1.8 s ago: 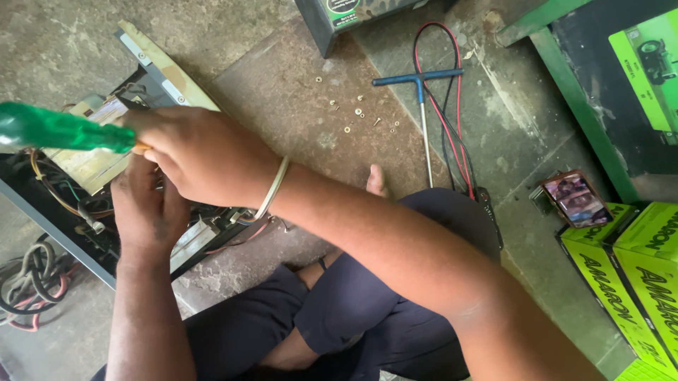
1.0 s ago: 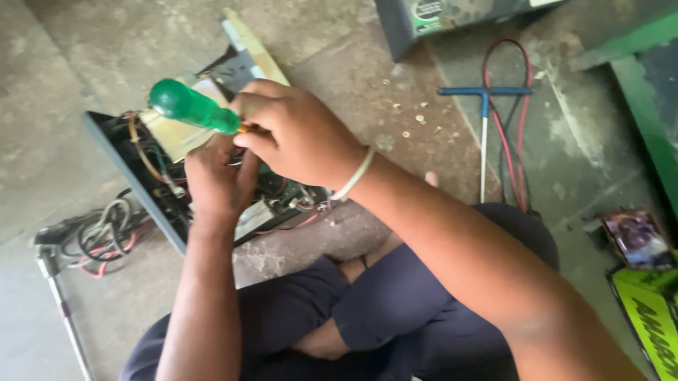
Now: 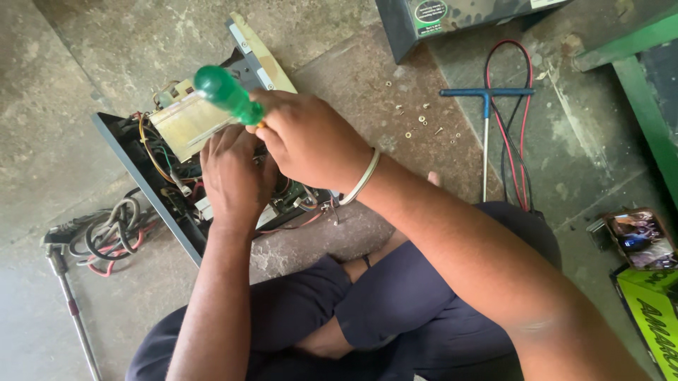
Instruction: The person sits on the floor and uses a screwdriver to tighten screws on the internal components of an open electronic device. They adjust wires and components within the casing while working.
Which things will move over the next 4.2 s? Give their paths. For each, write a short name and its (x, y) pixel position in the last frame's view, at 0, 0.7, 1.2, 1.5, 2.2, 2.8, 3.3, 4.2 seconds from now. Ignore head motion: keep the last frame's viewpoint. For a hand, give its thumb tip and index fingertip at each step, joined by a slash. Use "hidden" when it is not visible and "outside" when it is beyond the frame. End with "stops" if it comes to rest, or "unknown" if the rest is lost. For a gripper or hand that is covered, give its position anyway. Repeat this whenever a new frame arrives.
green-handled screwdriver with yellow shaft: (239, 103) (278, 142) (294, 128) (287, 130) (287, 139) (284, 139) (281, 140) (295, 138)
left hand: (273, 151)/(261, 129) (277, 153)/(250, 109) (268, 140)/(243, 103) (262, 144)/(238, 108) (272, 142)/(245, 107) (270, 140)/(244, 110) (269, 139)/(240, 107) (283, 139)/(252, 108)
right hand: (256, 128)/(253, 118) (257, 147)/(251, 142) (273, 136)/(269, 133) (274, 139)/(271, 135) (270, 143)/(270, 142) (273, 131)/(270, 135) (272, 132)/(268, 137) (277, 146)/(278, 148)

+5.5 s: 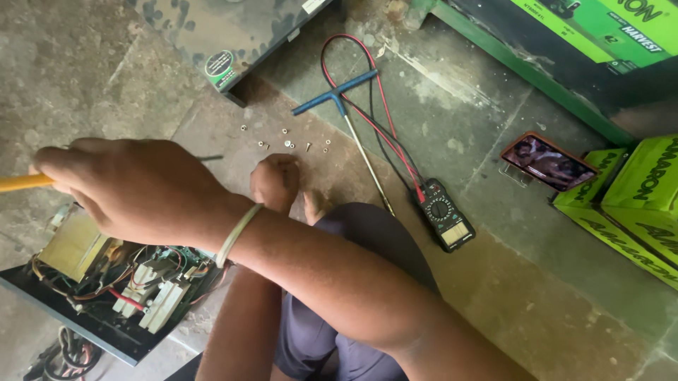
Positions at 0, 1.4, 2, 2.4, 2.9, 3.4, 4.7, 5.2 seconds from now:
green-handled screwdriver with yellow shaft: (37, 181) (158, 343) (217, 286) stops
left hand: (292, 164)/(289, 158) (96, 344)/(113, 346) (111, 338)/(87, 328) (113, 320)/(88, 317) (53, 334)/(70, 316) (54, 332)/(77, 312) outside outside/(3, 373)
right hand: (71, 190)/(64, 179) (231, 293)/(226, 290) (232, 271)/(238, 266) (230, 263)/(235, 259) (106, 324)/(83, 311) (121, 307)/(107, 304) (129, 311)/(108, 314) (139, 303)/(108, 305)

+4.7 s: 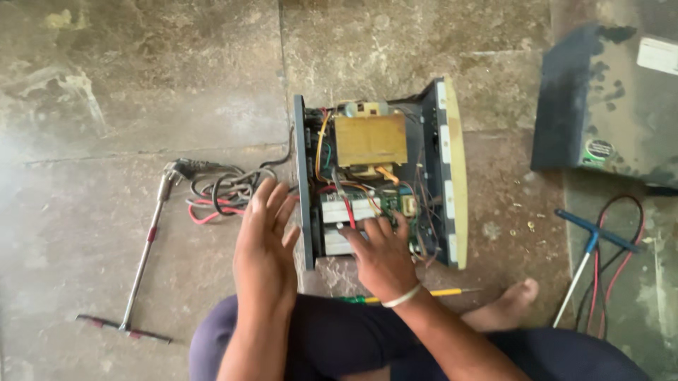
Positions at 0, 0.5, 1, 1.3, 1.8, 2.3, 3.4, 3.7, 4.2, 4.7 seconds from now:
green-handled screwdriver with yellow shaft: (424, 294) (424, 294) (394, 299) (397, 301) (408, 289) (391, 196) (392, 199) (374, 217) (374, 221) (364, 225)
left hand: (253, 204)/(269, 180) (225, 218)/(237, 192) (240, 196)/(249, 178) (268, 216)/(276, 199) (287, 191)/(292, 184) (336, 211)/(336, 209) (344, 209)/(349, 192) (335, 222)/(338, 210) stops
right hand: (358, 245)/(344, 231) (368, 246)/(350, 224) (395, 296)/(389, 291) (386, 298)/(385, 292) (417, 311)/(414, 289) (370, 213)/(378, 186) (365, 202)/(356, 192) (352, 216)/(343, 204) (351, 215)/(338, 203) (349, 222)/(332, 208)

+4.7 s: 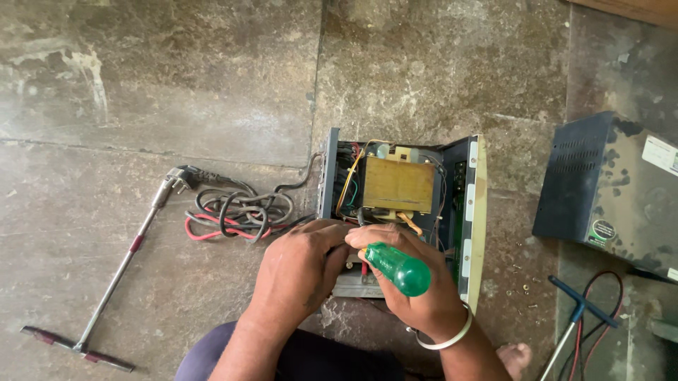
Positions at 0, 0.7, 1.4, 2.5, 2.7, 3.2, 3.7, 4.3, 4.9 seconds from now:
green-handled screwdriver with yellow shaft: (387, 262) (377, 270) (275, 233) hidden hidden hidden hidden (247, 201) (251, 191)
left hand: (346, 248)/(352, 235) (347, 251)/(345, 235) (308, 218)/(310, 202) (279, 203)/(266, 191) (277, 200)/(263, 190) (280, 201)/(268, 196) (282, 201)/(276, 202) (262, 177)/(258, 169) (243, 166)/(241, 142)
right hand: (369, 256)/(357, 240) (360, 265)/(358, 241) (281, 257)/(292, 229) (269, 234)/(268, 223) (270, 235)/(269, 227) (291, 233)/(286, 230) (256, 224)/(253, 216) (250, 216)/(244, 206) (273, 213)/(265, 179)

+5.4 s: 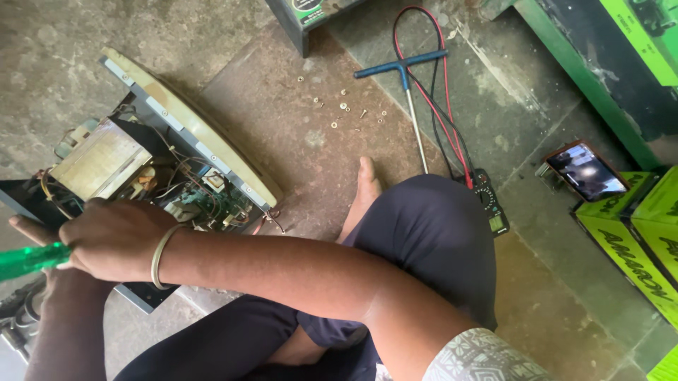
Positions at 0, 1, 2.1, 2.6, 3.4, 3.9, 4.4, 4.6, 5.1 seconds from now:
green-handled screwdriver with yellow shaft: (42, 257) (67, 246) (269, 172) (260, 181) (367, 126) (361, 117) (339, 116) (337, 110) (290, 117)
left hand: (107, 244)/(83, 229) (138, 249)/(112, 216) (133, 227)/(79, 226) (120, 231)/(59, 233) (88, 230)/(54, 239) (107, 262)/(96, 276) (106, 265)/(102, 256) (115, 258)/(102, 249) (124, 250)/(102, 249)
right hand: (75, 261)/(90, 262) (97, 245)/(103, 245) (209, 233)/(194, 226) (201, 216)/(179, 205) (216, 183)/(203, 170) (218, 164)/(209, 149) (213, 160)/(203, 146) (221, 152)/(211, 139) (209, 154)/(198, 144)

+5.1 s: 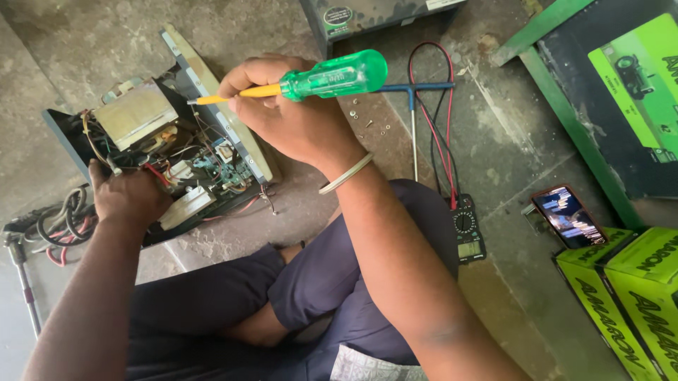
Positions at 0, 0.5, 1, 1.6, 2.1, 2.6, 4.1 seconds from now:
green-handled screwdriver with yellow shaft: (299, 86) (290, 89) (288, 90) (286, 92) (284, 93) (293, 99) (300, 89)
left hand: (164, 193)/(149, 189) (161, 194)/(148, 193) (173, 177)/(151, 176) (174, 182)/(155, 180) (174, 181)/(161, 177) (175, 178)/(162, 169) (171, 183)/(154, 179)
right hand: (234, 100)/(229, 92) (231, 107)/(230, 100) (233, 109)/(234, 102) (237, 110)/(235, 104) (236, 110)/(235, 103) (237, 118)/(237, 109) (248, 101)/(250, 96)

